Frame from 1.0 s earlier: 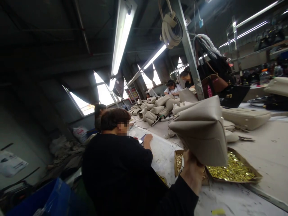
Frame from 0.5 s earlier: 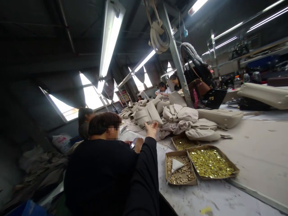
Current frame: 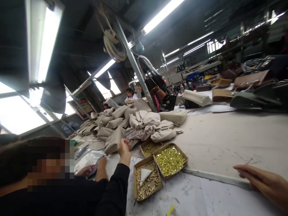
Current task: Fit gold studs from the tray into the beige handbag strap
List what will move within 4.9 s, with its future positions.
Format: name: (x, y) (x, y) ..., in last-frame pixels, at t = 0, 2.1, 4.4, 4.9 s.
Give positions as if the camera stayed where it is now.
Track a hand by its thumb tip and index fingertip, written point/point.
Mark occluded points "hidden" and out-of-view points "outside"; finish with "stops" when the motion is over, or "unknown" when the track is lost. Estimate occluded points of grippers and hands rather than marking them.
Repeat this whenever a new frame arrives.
beige handbag with flap and strap: (173, 118) (184, 108) outside outside
left hand: (124, 135)/(126, 135) (201, 151)/(205, 148) unknown
right hand: (240, 176)/(236, 169) (196, 108)/(202, 105) (197, 149)/(192, 152) (205, 157)/(193, 158)

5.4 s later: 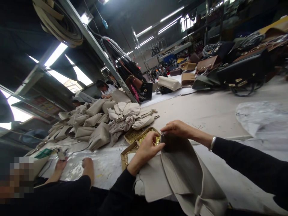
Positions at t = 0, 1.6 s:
right hand: (165, 134)/(160, 133) (144, 126)/(137, 124)

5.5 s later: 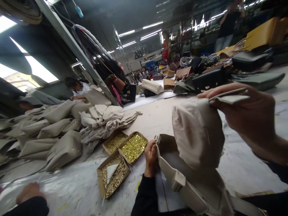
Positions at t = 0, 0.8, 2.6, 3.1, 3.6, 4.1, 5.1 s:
beige handbag with flap and strap: (189, 183) (190, 181) (182, 175) (175, 172) (177, 176) (181, 179) (174, 176)
beige fabric inner pouch: (198, 133) (175, 150) hidden hidden hidden hidden hidden
left hand: (155, 145)/(158, 144) (149, 145)/(149, 141) (158, 159)/(160, 157) (157, 162)/(158, 161) (155, 163)/(156, 162) stops
right hand: (208, 100)/(208, 98) (175, 147)/(176, 146) unknown

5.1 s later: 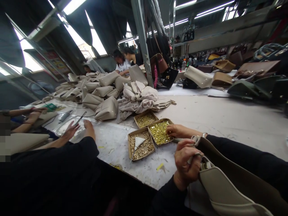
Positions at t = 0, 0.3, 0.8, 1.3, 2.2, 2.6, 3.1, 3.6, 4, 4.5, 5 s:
beige handbag with flap and strap: (230, 183) (229, 182) (241, 194) (258, 209) (263, 211) (265, 212) outside outside outside outside outside
small gold stud: hidden hidden (189, 113) (222, 155) (221, 152) (221, 153) (225, 157) (227, 160) (229, 161) (227, 161) (222, 161)
left hand: (198, 157)/(202, 156) (198, 157)/(202, 156) (198, 154)/(203, 154) (208, 152)/(214, 149) (212, 154)/(221, 153) (214, 154)/(222, 154) (217, 158)/(225, 159) (217, 162)/(228, 164) (217, 162)/(231, 163) (217, 161)/(225, 162) (215, 161)/(214, 159)
right hand: (170, 135)/(169, 137) (168, 134)/(169, 135) (193, 120)/(193, 121) (230, 162)/(229, 163) (228, 157)/(230, 160) (230, 157)/(231, 160) (237, 162)/(237, 165) (239, 167)/(239, 169) (238, 167)/(235, 168) (237, 167)/(235, 168) (232, 165)/(232, 168)

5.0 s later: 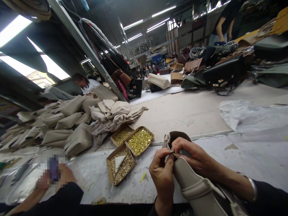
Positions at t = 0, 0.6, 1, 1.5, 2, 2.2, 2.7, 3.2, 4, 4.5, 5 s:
beige handbag with flap and strap: (201, 187) (202, 188) (203, 189) (206, 188) (205, 190) (206, 188) (206, 187) (202, 186) (198, 185) (197, 183) (195, 184)
beige fabric inner pouch: hidden hidden hidden hidden hidden hidden hidden (195, 159) (187, 159) (188, 163) (187, 167)
left hand: (171, 156)/(171, 154) (174, 158)/(174, 157) (175, 158)/(176, 158) (172, 153)/(175, 151) (168, 146)/(163, 136) (167, 145)/(164, 135) (166, 140)/(165, 133) (166, 138)/(166, 132) (169, 139)/(167, 138) (169, 140)/(168, 138) (171, 141)/(170, 138)
right hand: (177, 155)/(179, 157) (178, 155)/(180, 157) (179, 154)/(178, 153) (187, 156)/(185, 156) (185, 156)/(183, 156) (185, 152)/(184, 152) (185, 148)/(184, 149) (185, 142)/(184, 145) (179, 145)/(178, 149) (177, 146)/(174, 146) (177, 146)/(174, 145)

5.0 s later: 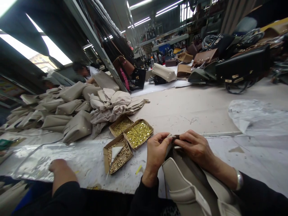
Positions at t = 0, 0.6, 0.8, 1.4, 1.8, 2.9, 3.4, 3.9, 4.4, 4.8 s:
beige handbag with flap and strap: (194, 186) (193, 185) (194, 185) (197, 185) (197, 185) (200, 188) (202, 189) (203, 188) (195, 187) (196, 186)
beige fabric inner pouch: (187, 167) (187, 166) (188, 165) (190, 166) (190, 166) (192, 165) (193, 166) (193, 162) (186, 163) (186, 163)
left hand: (171, 138)/(170, 135) (172, 138)/(171, 135) (172, 138)/(171, 134) (173, 138)/(173, 135) (173, 138)/(173, 135) (173, 137)/(171, 134) (173, 141)/(171, 132) (165, 140)/(168, 130) (160, 141)/(157, 132) (160, 141)/(158, 134)
right hand: (178, 144)/(174, 142) (178, 141)/(175, 142) (178, 139)/(178, 141) (180, 137)/(179, 142) (178, 138)/(178, 143) (179, 139)/(179, 142) (178, 139)/(177, 141) (175, 136)/(172, 132) (166, 136)/(163, 133) (166, 137)/(162, 134)

